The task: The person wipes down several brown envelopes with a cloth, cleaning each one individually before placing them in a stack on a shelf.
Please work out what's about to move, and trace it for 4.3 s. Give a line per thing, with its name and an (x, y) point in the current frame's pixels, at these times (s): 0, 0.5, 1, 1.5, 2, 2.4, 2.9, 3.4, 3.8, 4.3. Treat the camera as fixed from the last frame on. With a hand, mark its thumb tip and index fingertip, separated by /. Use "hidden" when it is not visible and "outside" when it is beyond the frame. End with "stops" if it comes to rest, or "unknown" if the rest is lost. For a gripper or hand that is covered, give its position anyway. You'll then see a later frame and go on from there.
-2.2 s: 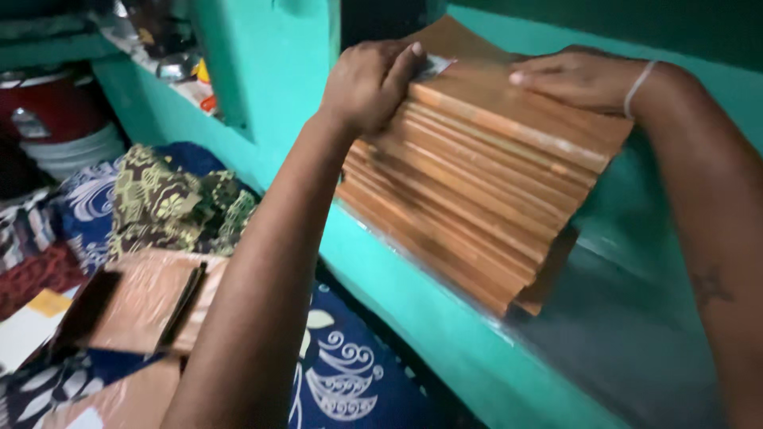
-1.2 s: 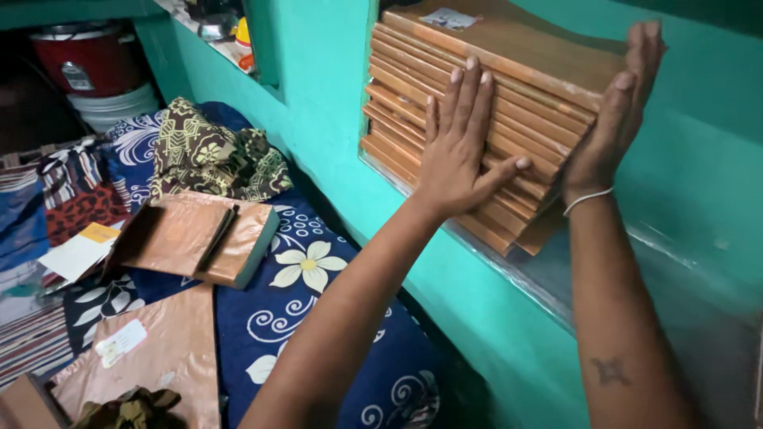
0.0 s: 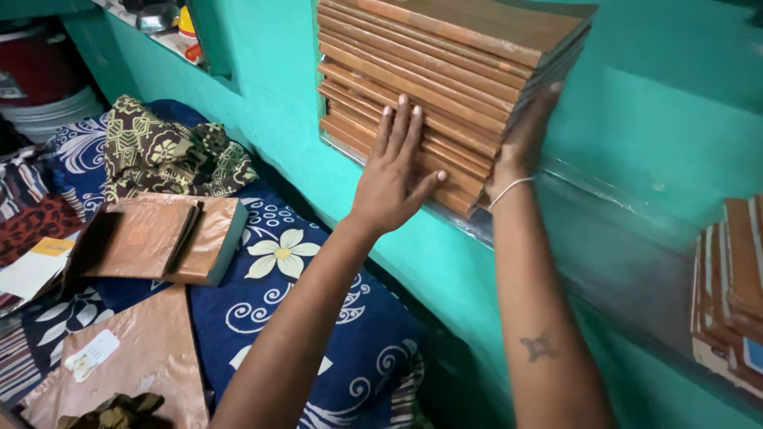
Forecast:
olive green cloth: (110, 415) (110, 415) (110, 415) outside (278, 302) (295, 300) (330, 266) (354, 325) (378, 306) (370, 304)
brown-covered notebook with cartoon label: (131, 363) (131, 363) (131, 363) (131, 363) (146, 385) (177, 380) (213, 368) (231, 356) (278, 353) (314, 323)
left hand: (444, 173)/(418, 106) (398, 249)/(377, 178) (224, 359)/(173, 316) outside (124, 387)/(50, 382) (137, 391)/(68, 394) (195, 404)/(132, 406) (171, 378)/(113, 363) (213, 378)/(156, 368) (248, 346)/(236, 336)
right hand: (564, 85)/(550, 75) (582, 120)/(560, 104) (358, 277)/(378, 205) outside (261, 308)/(251, 286) (294, 299)/(291, 274) (332, 263)/(328, 246) (345, 300)/(337, 281) (364, 283)/(360, 268) (351, 276)/(351, 257)

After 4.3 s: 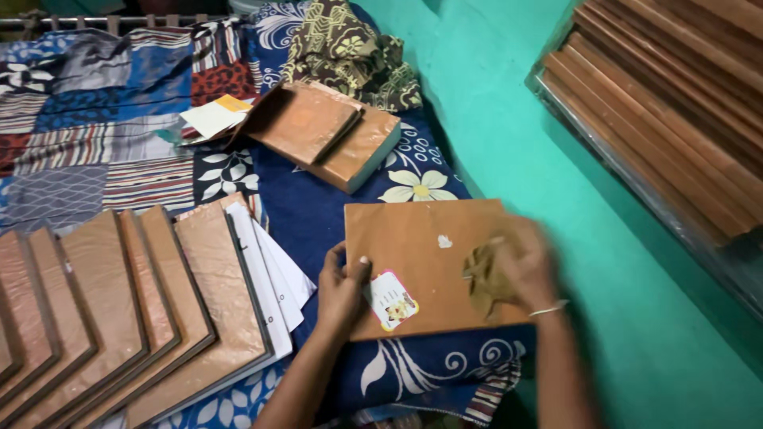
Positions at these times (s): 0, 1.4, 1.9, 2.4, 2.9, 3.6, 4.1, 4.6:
olive green cloth: (486, 276) (450, 224) (416, 227) (378, 229) (495, 250) (403, 288) (421, 256) (351, 229)
left hand: (365, 259)/(355, 245) (345, 265)/(350, 251) (344, 265)/(348, 250) (344, 265)/(347, 248) (345, 266)/(338, 245) (343, 265)/(340, 244) (339, 259)/(341, 242) (300, 258)/(335, 251)
right hand: (492, 240)/(499, 221) (440, 223)/(445, 210) (399, 221)/(409, 217) (371, 239)/(376, 228) (486, 246)/(498, 226) (393, 299)/(401, 264) (396, 283)/(403, 252) (341, 247)/(341, 229)

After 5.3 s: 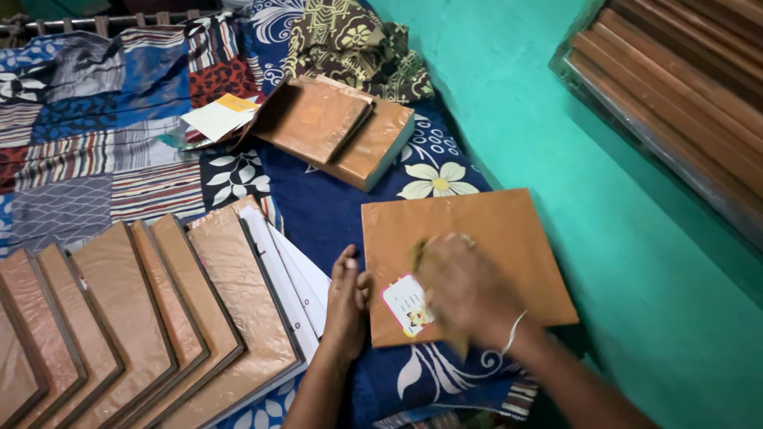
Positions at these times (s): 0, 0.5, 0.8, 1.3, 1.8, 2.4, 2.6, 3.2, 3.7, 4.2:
olive green cloth: (432, 280) (448, 217) (361, 237) (457, 291) (430, 252) (484, 208) (514, 242) (388, 302) (477, 229) (379, 227)
brown-covered notebook with cartoon label: (465, 267) (458, 276) (455, 272) (455, 268) (453, 269) (448, 271) (451, 274) (452, 269) (440, 273) (453, 271)
left hand: (349, 264)/(353, 250) (371, 276)/(354, 252) (343, 266)/(352, 249) (373, 276)/(358, 250) (369, 272)/(358, 249) (369, 274)/(348, 249) (370, 274)/(348, 250) (364, 275)/(345, 253) (361, 276)/(343, 255) (351, 271)/(339, 254)
right hand: (434, 296)/(430, 266) (435, 228)/(442, 204) (359, 271)/(353, 240) (448, 314)/(455, 270) (408, 287)/(416, 250) (474, 216)/(478, 196) (506, 247)/(516, 217) (382, 345)/(383, 298) (460, 239)/(475, 215) (375, 257)/(378, 224)

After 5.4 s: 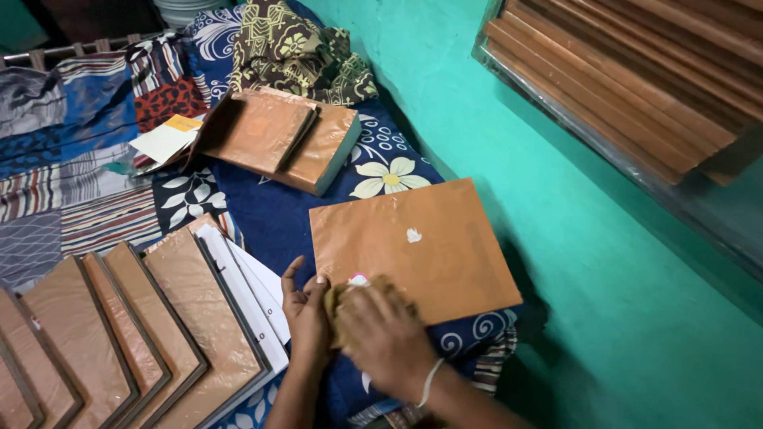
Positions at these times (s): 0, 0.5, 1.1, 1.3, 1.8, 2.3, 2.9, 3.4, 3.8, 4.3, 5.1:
olive green cloth: (348, 307) (456, 253) (315, 240) (313, 214) (318, 312) (356, 204) (488, 258) (510, 291) (514, 299) (519, 249) (426, 234)
brown-covered notebook with cartoon label: (410, 260) (405, 263) (410, 258) (408, 260) (408, 253) (405, 261) (400, 264) (408, 237) (444, 247) (413, 270) (410, 270)
left hand: (322, 278)/(303, 258) (321, 275)/(301, 258) (255, 286)/(304, 258) (255, 286)/(302, 258) (258, 282)/(301, 257) (321, 287)/(315, 261) (317, 285)/(310, 259) (348, 252)/(340, 222) (357, 266)/(380, 241) (310, 272)/(309, 251) (330, 276)/(307, 249)
right hand: (347, 346)/(344, 303) (440, 275)/(449, 242) (326, 274)/(307, 245) (317, 245)/(305, 218) (330, 359)/(310, 316) (349, 227)/(357, 202) (485, 286)/(495, 251) (497, 284)/(509, 259) (504, 290)/(512, 262) (513, 232)/(521, 208) (417, 259)/(414, 228)

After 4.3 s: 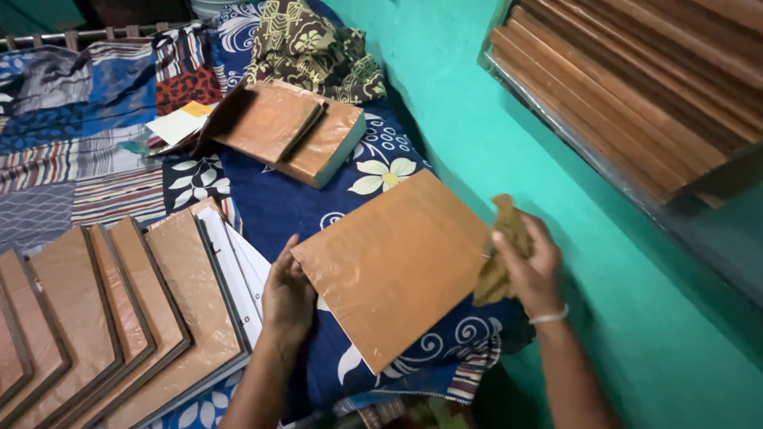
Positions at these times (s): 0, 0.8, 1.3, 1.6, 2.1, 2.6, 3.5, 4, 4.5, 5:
olive green cloth: (501, 253) (409, 229) (354, 253) (359, 225) (387, 187) (328, 226) (377, 273) (424, 270) (419, 236) (330, 298)
left hand: (293, 256)/(296, 236) (311, 262)/(293, 234) (297, 250)/(312, 236) (294, 247)/(312, 233) (294, 248)/(309, 233) (286, 251)/(311, 238) (313, 263)/(279, 239) (309, 264)/(278, 241) (308, 264)/(277, 241) (300, 266)/(280, 237)
right hand: (497, 235)/(507, 212) (398, 253)/(399, 222) (336, 303)/(338, 256) (347, 262)/(345, 229) (361, 202)/(371, 188) (321, 248)/(316, 217) (366, 309)/(369, 270) (404, 300)/(413, 265) (400, 253)/(411, 220) (332, 343)/(330, 299)

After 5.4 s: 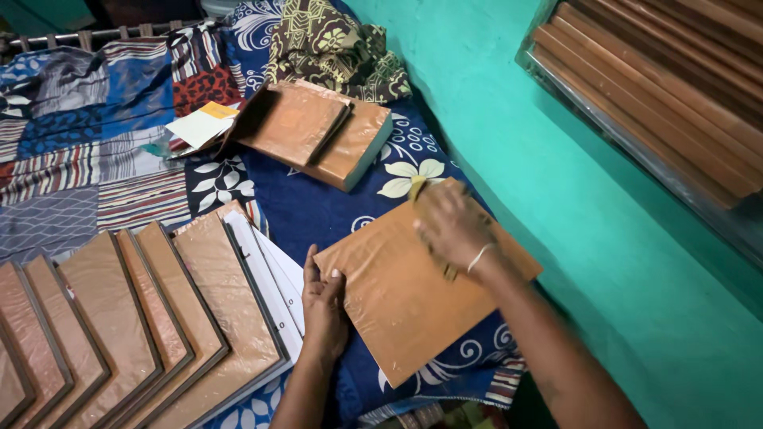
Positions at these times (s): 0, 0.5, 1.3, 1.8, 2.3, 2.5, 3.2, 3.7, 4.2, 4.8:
olive green cloth: (432, 214) (358, 235) (356, 304) (446, 217) (366, 323) (399, 305) (528, 260) (570, 256) (454, 201) (433, 193)
brown-covered notebook with cartoon label: (423, 278) (426, 277) (426, 267) (419, 273) (419, 270) (419, 274) (433, 271) (417, 248) (400, 251) (392, 247)
left hand: (339, 273)/(316, 248) (323, 266)/(319, 243) (288, 270)/(320, 245) (336, 270)/(315, 244) (315, 264)/(309, 247) (319, 268)/(309, 250) (420, 378)/(420, 309) (388, 285)/(384, 271) (375, 280)/(369, 267) (366, 285)/(367, 275)
right hand: (416, 227)/(424, 197) (344, 267)/(344, 236) (354, 348)/(339, 306) (430, 225)/(439, 193) (350, 374)/(349, 327) (386, 347)/(385, 303) (543, 252)/(531, 250) (603, 253)/(588, 243) (442, 209)/(449, 183) (431, 211)/(429, 201)

